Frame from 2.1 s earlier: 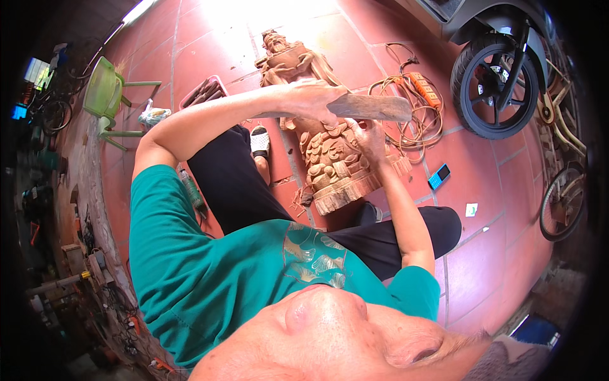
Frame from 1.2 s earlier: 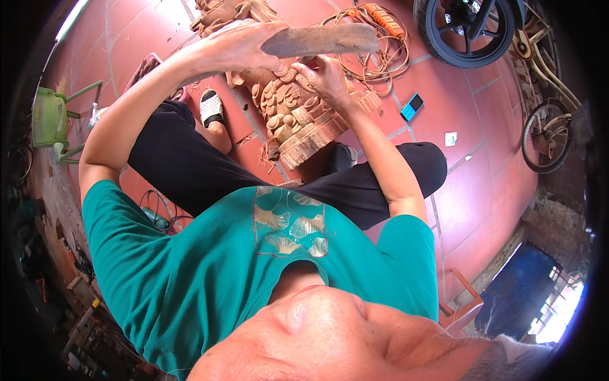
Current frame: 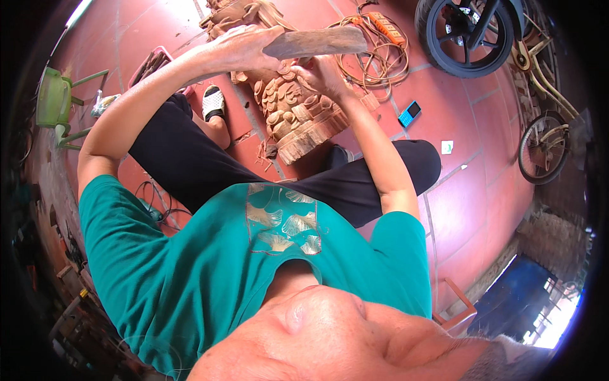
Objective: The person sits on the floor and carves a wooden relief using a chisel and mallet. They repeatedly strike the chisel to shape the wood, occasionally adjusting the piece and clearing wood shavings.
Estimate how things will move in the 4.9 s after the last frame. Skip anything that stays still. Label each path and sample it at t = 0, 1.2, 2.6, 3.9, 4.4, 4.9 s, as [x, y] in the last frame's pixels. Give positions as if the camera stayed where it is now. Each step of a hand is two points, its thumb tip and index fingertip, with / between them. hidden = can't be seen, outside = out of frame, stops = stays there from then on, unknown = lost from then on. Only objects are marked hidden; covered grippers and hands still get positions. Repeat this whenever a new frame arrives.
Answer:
long wooden mallet stick: [276, 48] [242, 71] [246, 98] [245, 94] [246, 91] [230, 89]
carving chisel: [304, 61] [301, 61] [294, 67] [287, 68] [284, 62] [272, 65]
left hand: [278, 66]/[276, 36] [260, 79]/[252, 72] [260, 109]/[247, 87] [259, 106]/[245, 88] [257, 101]/[246, 85] [247, 95]/[233, 79]
right hand: [291, 68]/[296, 66] [292, 75]/[290, 69] [283, 76]/[284, 65] [276, 78]/[282, 65] [278, 73]/[284, 64] [270, 78]/[276, 67]

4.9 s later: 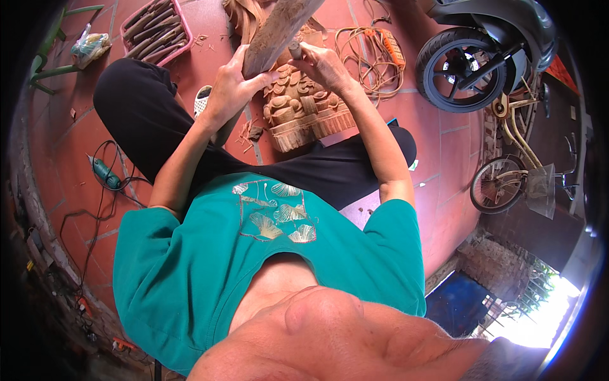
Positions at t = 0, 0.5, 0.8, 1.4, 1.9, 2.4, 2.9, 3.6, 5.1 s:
long wooden mallet stick: [257, 61] [251, 61] [260, 71] [248, 61] [252, 60] [242, 57] [255, 63] [249, 60] [245, 63]
carving chisel: [295, 50] [287, 50] [294, 57] [326, 33] [302, 40] [276, 52] [289, 52] [283, 48] [278, 42]
left hand: [276, 73]/[261, 51] [271, 72]/[259, 53] [271, 83]/[261, 65] [268, 68]/[257, 54] [271, 71]/[259, 56] [264, 64]/[251, 48] [267, 77]/[257, 59] [269, 73]/[255, 50] [261, 72]/[248, 57]
right hand: [289, 62]/[298, 53] [285, 62]/[296, 55] [284, 62]/[293, 53] [308, 42]/[315, 37] [293, 52]/[300, 37] [285, 61]/[283, 50] [283, 59]/[281, 44] [285, 59]/[285, 45] [277, 52]/[281, 40]

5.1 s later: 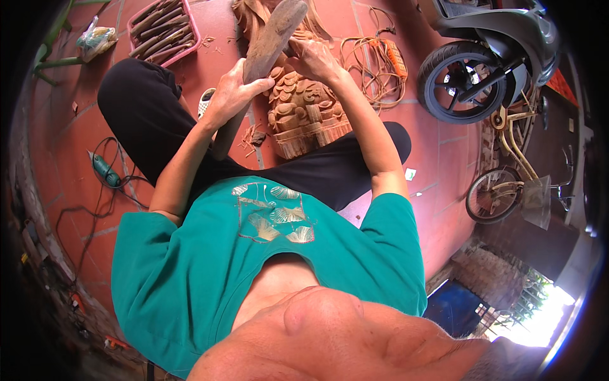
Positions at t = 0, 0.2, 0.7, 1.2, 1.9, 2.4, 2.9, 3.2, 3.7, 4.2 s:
carving chisel: [288, 50] [289, 45] [308, 45] [300, 50] [294, 50] [302, 59] [311, 48] [301, 53] [296, 52] [289, 77]
right hand: [287, 59]/[291, 48] [288, 59]/[294, 49] [300, 60]/[305, 50] [295, 62]/[300, 54] [292, 63]/[298, 56] [301, 67]/[301, 59] [304, 59]/[305, 50] [297, 60]/[302, 52] [292, 60]/[295, 51] [298, 73]/[286, 69]

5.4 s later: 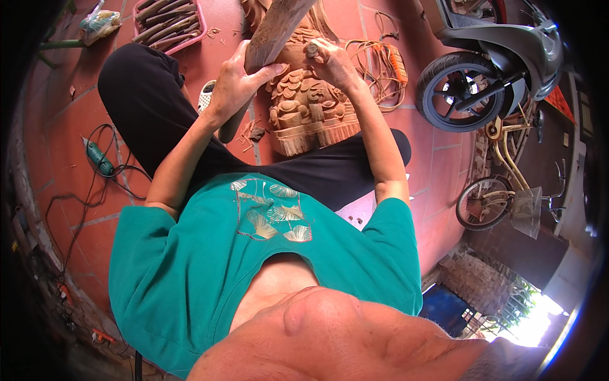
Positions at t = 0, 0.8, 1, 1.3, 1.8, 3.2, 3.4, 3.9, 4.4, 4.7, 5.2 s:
long wooden mallet stick: [258, 57] [272, 70] [272, 70] [257, 55] [259, 57] [267, 61] [259, 54] [256, 53] [258, 55] [270, 66] [267, 64]
carving chisel: [311, 51] [314, 57] [310, 56] [308, 68] [321, 41] [295, 60] [321, 48] [325, 35] [312, 39] [315, 46] [315, 43]
left hand: [281, 66]/[266, 48] [291, 83]/[275, 53] [283, 81]/[272, 61] [278, 64]/[266, 48] [281, 66]/[267, 51] [284, 73]/[274, 58] [277, 65]/[267, 52] [275, 63]/[266, 54] [278, 66]/[267, 51] [285, 81]/[270, 58] [283, 77]/[271, 55]
right hand: [305, 59]/[307, 49] [301, 60]/[303, 49] [303, 61]/[300, 53] [307, 66]/[304, 61] [308, 50]/[315, 45] [299, 58]/[299, 52] [309, 50]/[314, 46] [309, 43]/[316, 38] [304, 47]/[310, 38] stops

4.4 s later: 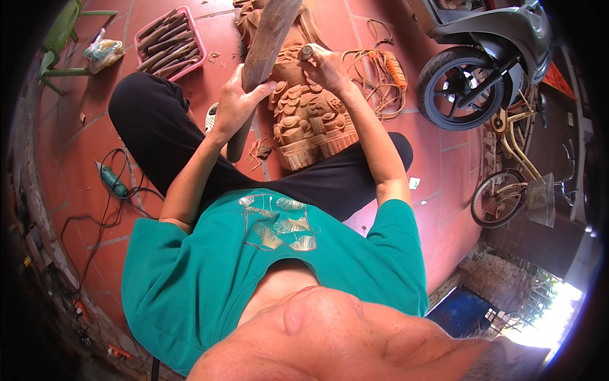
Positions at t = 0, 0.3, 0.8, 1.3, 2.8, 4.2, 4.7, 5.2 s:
long wooden mallet stick: [254, 76] [266, 85] [264, 84] [259, 79] [261, 80] [265, 73] [299, 51] [312, 49]
carving chisel: [305, 54] [308, 61] [308, 58] [314, 48] [358, 55] [365, 51] [355, 52] [352, 57]
left hand: [273, 85]/[262, 72] [282, 98]/[267, 77] [280, 95]/[267, 75] [278, 86]/[266, 72] [279, 80]/[271, 79] [278, 75]/[270, 76] [312, 64]/[302, 56] [325, 63]/[315, 49]
right hand: [299, 63]/[303, 54] [296, 65]/[299, 54] [300, 66]/[302, 57] [303, 56]/[307, 52] [345, 52]/[352, 53] [355, 54]/[354, 51] [344, 54]/[343, 52] [342, 60]/[340, 57]

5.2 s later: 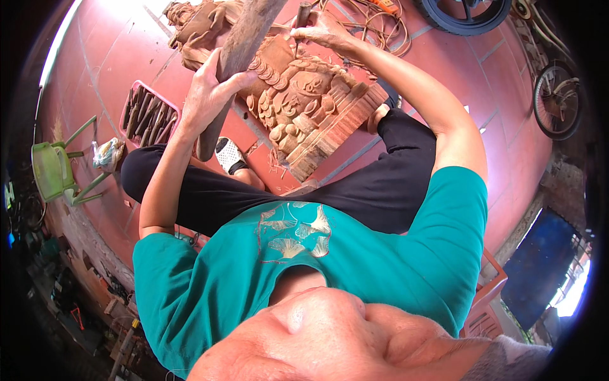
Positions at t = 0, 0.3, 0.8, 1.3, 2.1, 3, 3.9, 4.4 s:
long wooden mallet stick: [231, 67] [235, 60] [238, 55] [244, 56] [236, 53] [238, 58] [244, 53] [240, 51]
carving chisel: [301, 22] [306, 23] [299, 25] [290, 32] [298, 23] [306, 18] [293, 24] [296, 16]
left hand: [251, 73]/[239, 58] [254, 68]/[243, 57] [260, 66]/[240, 47] [257, 67]/[236, 49] [257, 63]/[238, 46] [257, 67]/[236, 62] [261, 66]/[236, 55] [258, 61]/[238, 51]

